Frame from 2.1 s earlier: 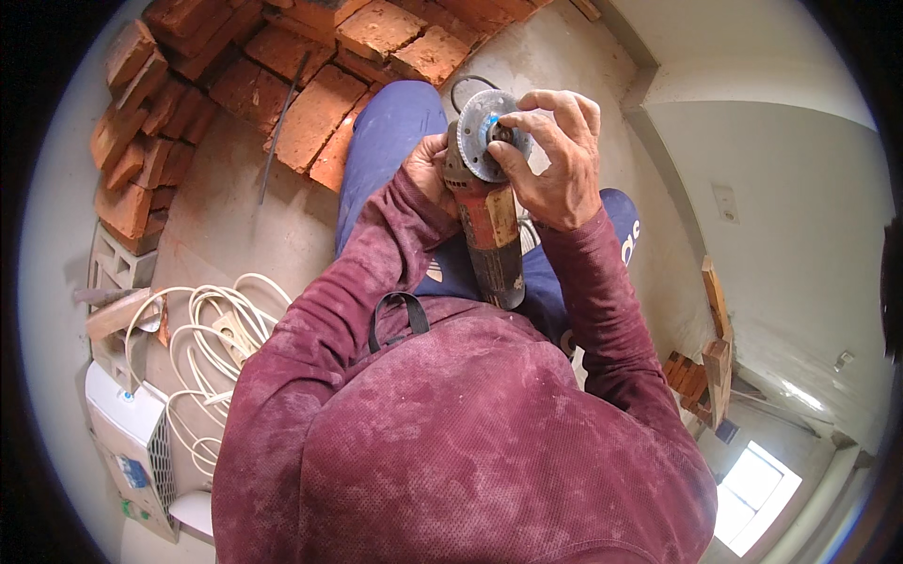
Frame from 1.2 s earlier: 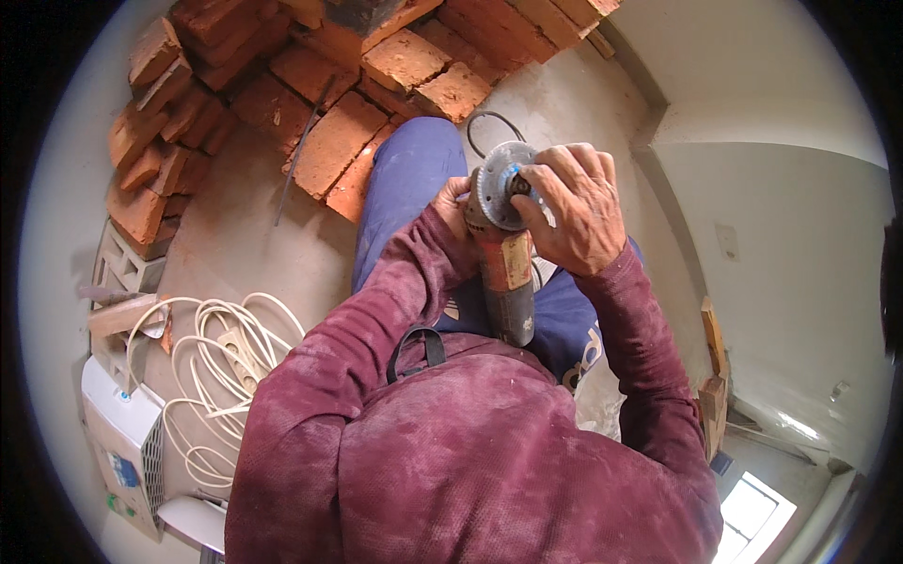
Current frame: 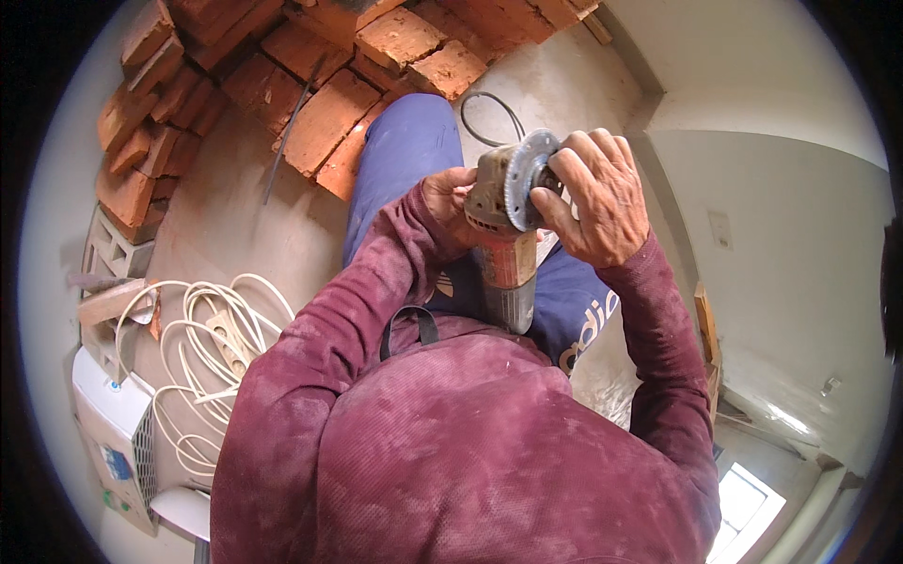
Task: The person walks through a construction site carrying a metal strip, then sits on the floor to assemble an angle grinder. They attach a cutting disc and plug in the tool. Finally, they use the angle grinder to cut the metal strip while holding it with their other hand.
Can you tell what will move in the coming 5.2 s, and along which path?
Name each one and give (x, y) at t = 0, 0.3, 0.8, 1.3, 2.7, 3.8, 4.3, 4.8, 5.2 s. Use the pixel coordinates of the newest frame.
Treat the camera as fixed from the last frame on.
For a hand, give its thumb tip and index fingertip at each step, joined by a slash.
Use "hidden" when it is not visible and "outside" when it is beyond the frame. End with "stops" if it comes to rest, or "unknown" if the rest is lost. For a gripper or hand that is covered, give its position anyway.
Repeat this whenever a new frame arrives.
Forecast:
red angle grinder: (506, 251) (495, 248) (486, 255) (482, 260) (639, 329) (600, 284) (503, 255) (594, 248) (656, 353)
round metal cutting disc: (529, 179) (528, 181) (499, 186) (485, 182) (685, 324) (613, 229) (492, 176) (609, 240) (683, 355)
left hand: (474, 163)/(529, 172) (452, 168)/(535, 179) (428, 170)/(514, 169) (421, 173)/(483, 160) (635, 350)/(623, 281) (570, 212)/(605, 226) (510, 186)/(523, 198) (564, 219)/(589, 211) (639, 377)/(632, 322)
right hand: (537, 198)/(559, 173) (533, 198)/(553, 174) (503, 202)/(532, 182) (499, 199)/(527, 184) (700, 371)/(717, 288) (699, 279)/(682, 200) (585, 256)/(618, 191) (632, 298)/(661, 204) (691, 425)/(716, 340)

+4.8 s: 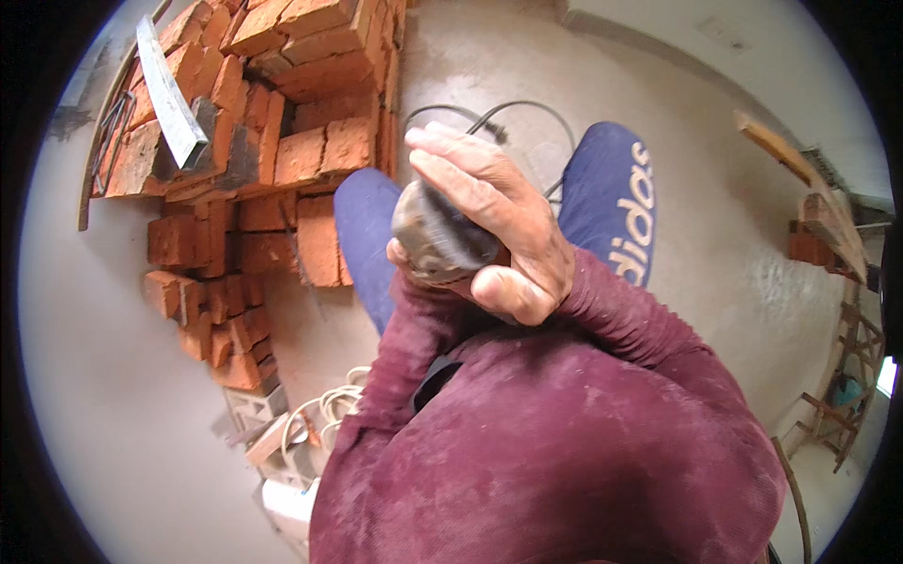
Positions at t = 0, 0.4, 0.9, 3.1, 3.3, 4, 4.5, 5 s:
red angle grinder: (444, 247) (586, 308) (619, 379) (607, 375) (616, 376) (535, 243) (439, 262) (425, 258)
round metal cutting disc: (459, 223) (648, 281) (685, 366) (677, 350) (686, 357) (569, 169) (408, 186) (382, 191)
left hand: (413, 239)/(474, 183) (568, 352)/(589, 262) (607, 423)/(609, 325) (616, 414)/(608, 333) (637, 413)/(616, 331) (516, 273)/(528, 209) (386, 236)/(453, 192) (365, 227)/(428, 204)
right hand: (478, 282)/(440, 160) (719, 372)/(659, 247) (737, 410)/(702, 339) (723, 419)/(718, 357) (732, 421)/(732, 368) (587, 159)/(547, 123) (395, 232)/(395, 137) (448, 161)/(477, 171)

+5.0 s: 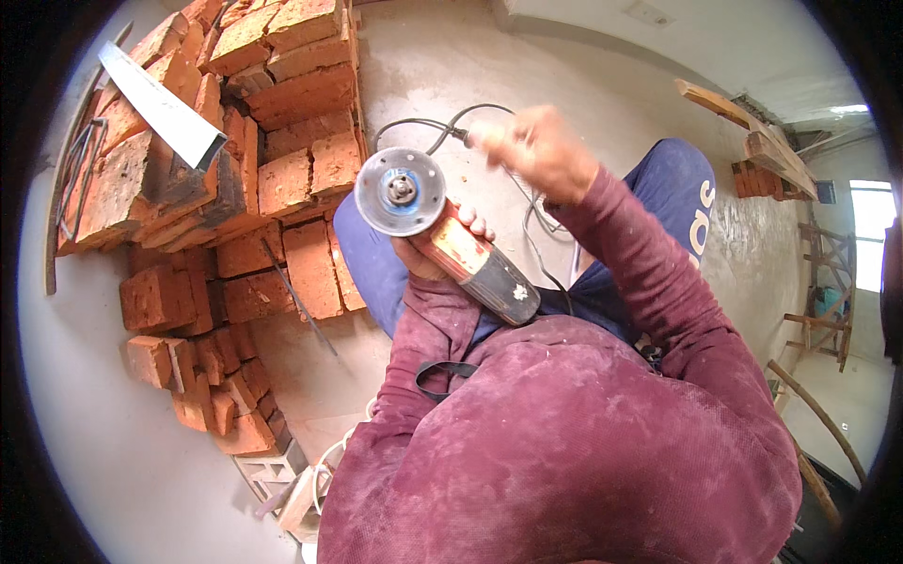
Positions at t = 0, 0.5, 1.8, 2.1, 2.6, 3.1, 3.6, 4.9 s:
red angle grinder: (454, 251) (422, 254) (507, 126) (530, 112) (540, 94) (569, 105) (493, 32) (468, 31)
round metal cutting disc: (399, 192) (359, 192) (471, 58) (505, 47) (523, 37) (542, 42) outside outside
black power cord with plug: (461, 135) (463, 137) (666, 29) (649, 23) (636, 20) (642, 45) (667, 25) (667, 25)
left hand: (385, 232)/(449, 198) (349, 255)/(413, 200) (497, 91)/(473, 83) (525, 72)/(498, 69) (537, 56)/(515, 53) (561, 68)/(537, 60) outside/(477, 5) (447, 47)/(464, 27)
right hand: (477, 148)/(495, 158) (482, 157)/(463, 147) (659, 29)/(666, 45) (644, 17)/(644, 28) (626, 31)/(628, 28) (635, 31)/(635, 32) (628, 17)/(618, 14) (510, 73)/(492, 37)

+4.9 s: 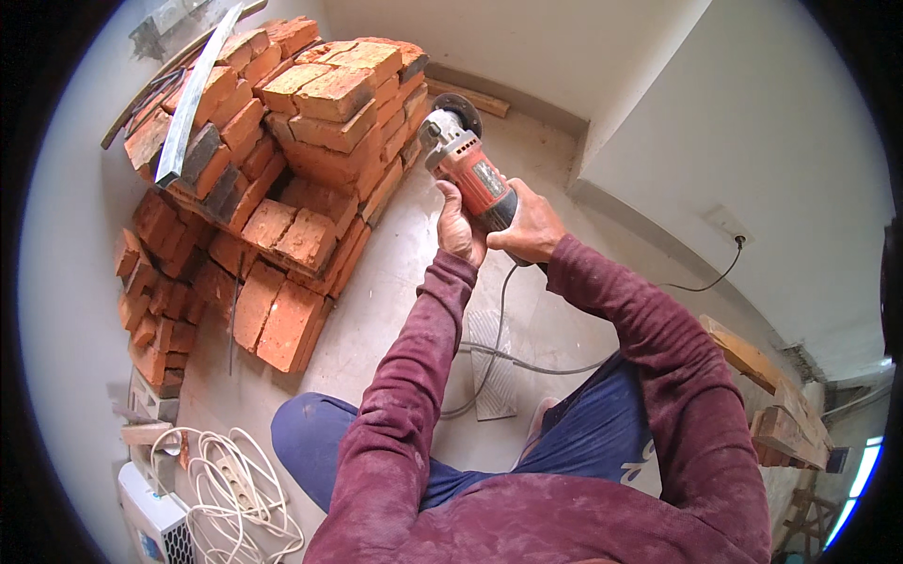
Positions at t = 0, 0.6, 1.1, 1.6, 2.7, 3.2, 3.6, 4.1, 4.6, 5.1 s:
red angle grinder: (474, 172) (469, 182) (469, 186) (481, 183) (528, 199) (534, 165) (526, 174) (533, 178) (538, 168) (503, 200)
round metal cutting disc: (456, 114) (450, 118) (447, 122) (455, 131) hidden (515, 123) (501, 138) (504, 142) (498, 126) (445, 165)
flat light gray strip: (491, 364) (491, 364) (491, 364) (491, 364) (491, 364) (482, 352) (474, 377) (419, 402) (377, 248) (393, 241)
left hand: (434, 181)/(479, 167) (429, 178)/(467, 167) (422, 184)/(470, 168) (465, 177)/(487, 173) (499, 401)/(475, 397) (497, 413)/(472, 369) (468, 418)/(430, 360) (338, 465)/(370, 401) (346, 325)/(362, 274) (375, 274)/(377, 272)
right hand: (495, 237)/(505, 190) (483, 239)/(498, 185) (484, 245)/(501, 187) (500, 241)/(514, 194) (511, 181)/(518, 174) (523, 189)/(526, 176) (519, 197)/(526, 187) (530, 202)/(534, 192) (534, 194)/(535, 186) (508, 237)/(510, 224)

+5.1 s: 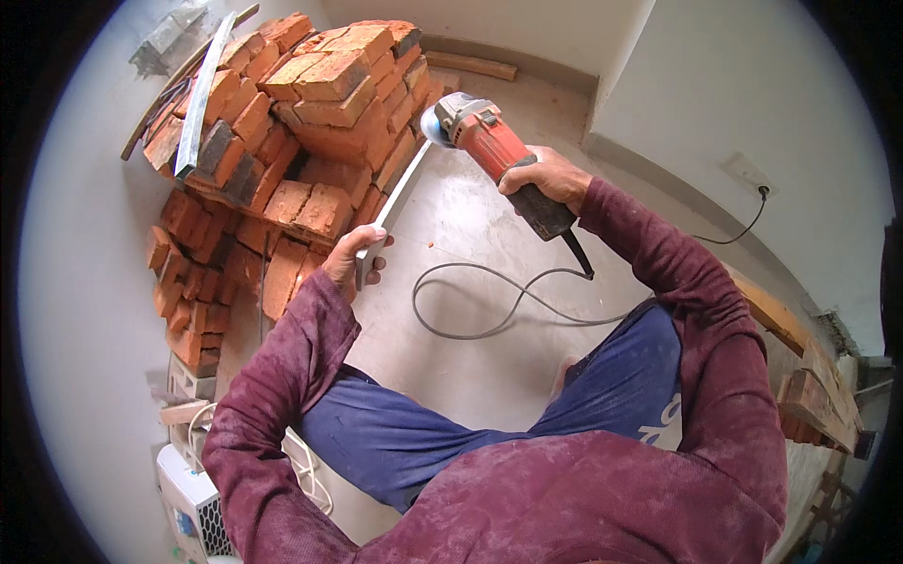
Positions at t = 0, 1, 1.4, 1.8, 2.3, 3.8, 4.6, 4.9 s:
red angle grinder: (497, 152) (496, 160) (499, 155) (477, 176) (473, 181) (458, 187) stops
round metal cutting disc: (436, 125) (442, 142) (448, 136) (411, 160) (409, 167) (388, 179) stops
flat light gray strip: (395, 202) (401, 208) (401, 199) (383, 219) (381, 223) (366, 226) stops
right hand: (504, 187)/(508, 175) (500, 190)/(503, 186) (502, 186)/(506, 182) (490, 214)/(491, 202) (488, 219)/(489, 205) (483, 229)/(482, 212) stops

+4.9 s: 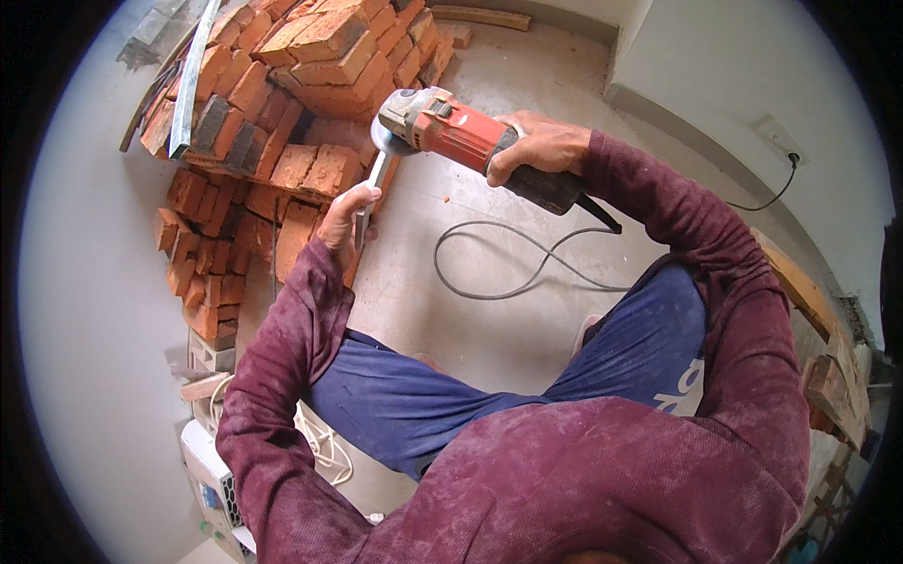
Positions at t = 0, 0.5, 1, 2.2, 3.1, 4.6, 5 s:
red angle grinder: (464, 137) (465, 139) (468, 136) (471, 137) (469, 137) (482, 121) (487, 114)
round metal cutting disc: (388, 134) (385, 140) (392, 133) (390, 137) (392, 137) (415, 115) (421, 106)
right hand: (495, 181)/(491, 160) (499, 184)/(492, 160) (494, 179)/(493, 162) (499, 179)/(495, 162) (500, 178)/(497, 163) (502, 159)/(504, 149) (502, 152)/(504, 145)

